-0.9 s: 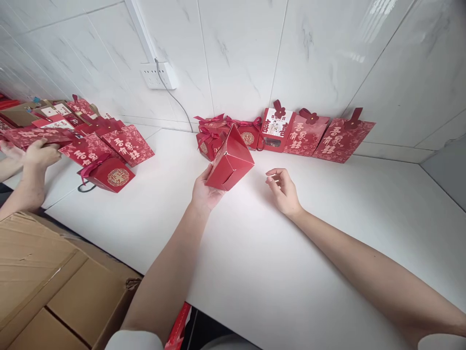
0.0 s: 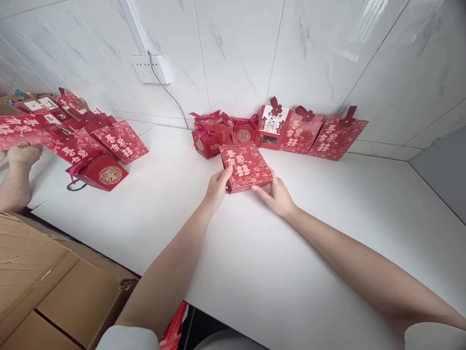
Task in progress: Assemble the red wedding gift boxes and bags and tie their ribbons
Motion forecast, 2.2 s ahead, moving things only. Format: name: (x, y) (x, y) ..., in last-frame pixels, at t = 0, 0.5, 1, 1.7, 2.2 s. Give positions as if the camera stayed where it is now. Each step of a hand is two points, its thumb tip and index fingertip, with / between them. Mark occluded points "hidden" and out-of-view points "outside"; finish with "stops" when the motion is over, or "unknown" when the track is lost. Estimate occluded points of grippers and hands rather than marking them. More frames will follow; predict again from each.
left hand: (232, 166)/(238, 176) (242, 180)/(245, 176) unknown
right hand: (253, 188)/(259, 164) (261, 176)/(256, 177) (251, 189)/(251, 172) (267, 171)/(264, 176) (260, 184)/(254, 180)

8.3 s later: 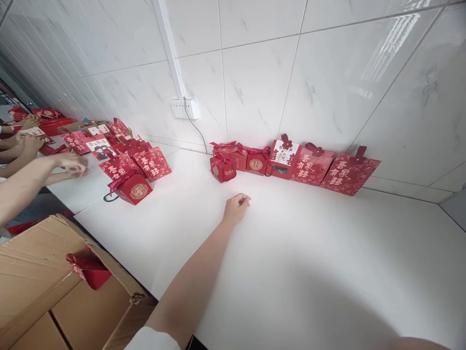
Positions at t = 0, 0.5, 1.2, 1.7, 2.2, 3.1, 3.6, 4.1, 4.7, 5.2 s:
red floral triangular gift box: (349, 174) (349, 174) (349, 176) (279, 208) (268, 198) (273, 206) (274, 207) (274, 202) (274, 206) (263, 196)
left hand: (248, 200)/(251, 201) (249, 201)/(252, 202) (249, 196)/(251, 198) (269, 217)/(265, 197) (252, 193)/(258, 198) (265, 215)/(265, 211) (264, 226)/(263, 220) (261, 208)/(259, 212) (270, 210)/(274, 195) (264, 205)/(255, 183)

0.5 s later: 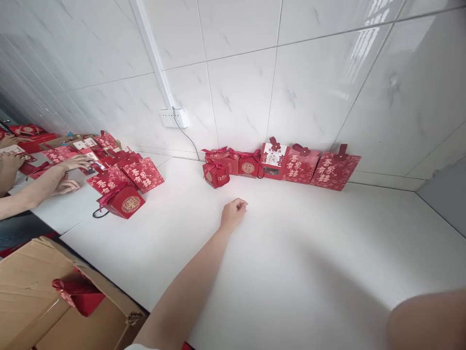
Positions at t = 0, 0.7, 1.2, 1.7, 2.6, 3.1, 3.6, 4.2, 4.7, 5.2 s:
red floral triangular gift box: (334, 171) (336, 173) (274, 210) (263, 201) (269, 208) (270, 209) (269, 204) (270, 208) (258, 199) (259, 200)
left hand: (245, 205)/(248, 205) (245, 201)/(247, 201) (266, 220)/(259, 199) (247, 197)/(253, 201) (261, 218)/(261, 213) (261, 228)/(260, 223) (257, 211)/(256, 215) (266, 212)/(268, 197) (260, 208)/(249, 187) (262, 210)/(251, 189)

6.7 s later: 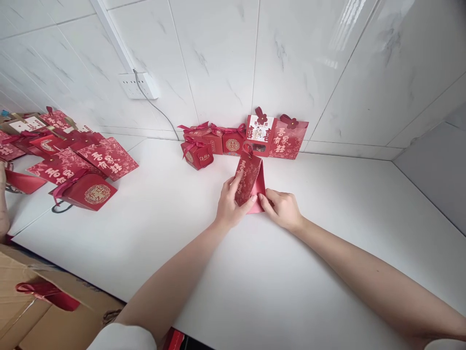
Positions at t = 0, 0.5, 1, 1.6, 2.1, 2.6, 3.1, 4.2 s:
red floral triangular gift box: (250, 183) (257, 183) (256, 180) (249, 177) (256, 180) (259, 180) (236, 174) (251, 190)
left hand: (255, 197)/(241, 172) (262, 205)/(249, 174) (255, 200)/(245, 173) (250, 195)/(239, 172) (257, 203)/(246, 175) (258, 204)/(249, 175) (222, 180)/(232, 176) (239, 207)/(243, 192)
right hand: (262, 196)/(270, 206) (267, 195)/(271, 204) (268, 191)/(273, 199) (265, 195)/(273, 202) (266, 196)/(275, 204) (265, 196)/(274, 206) (265, 192)/(264, 189) (261, 202)/(257, 195)

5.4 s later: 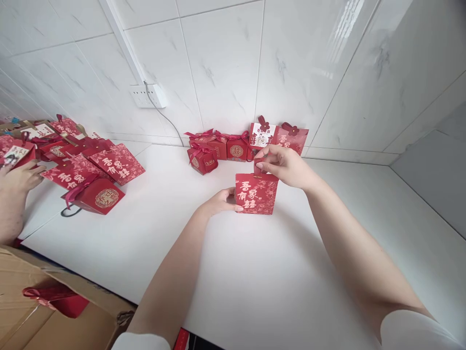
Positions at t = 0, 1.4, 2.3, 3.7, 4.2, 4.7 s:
left hand: (244, 206)/(246, 189) (252, 177)/(251, 172) (255, 178)/(252, 175) (263, 177)/(260, 181) stops
right hand: (258, 164)/(257, 161) (271, 174)/(268, 176) (263, 169)/(268, 174) (258, 169)/(263, 172) (259, 167)/(268, 173) (264, 164)/(257, 169)

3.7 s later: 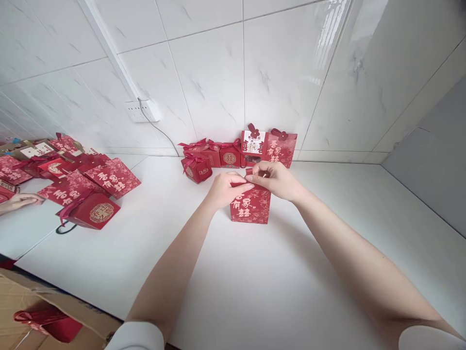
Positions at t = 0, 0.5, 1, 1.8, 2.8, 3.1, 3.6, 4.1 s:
right hand: (246, 178)/(253, 180) (247, 175)/(257, 181) (251, 173)/(246, 178) (261, 183)/(257, 188) (251, 180)/(255, 184) (251, 177)/(258, 183) (259, 182)/(259, 182) (259, 185)/(260, 188)

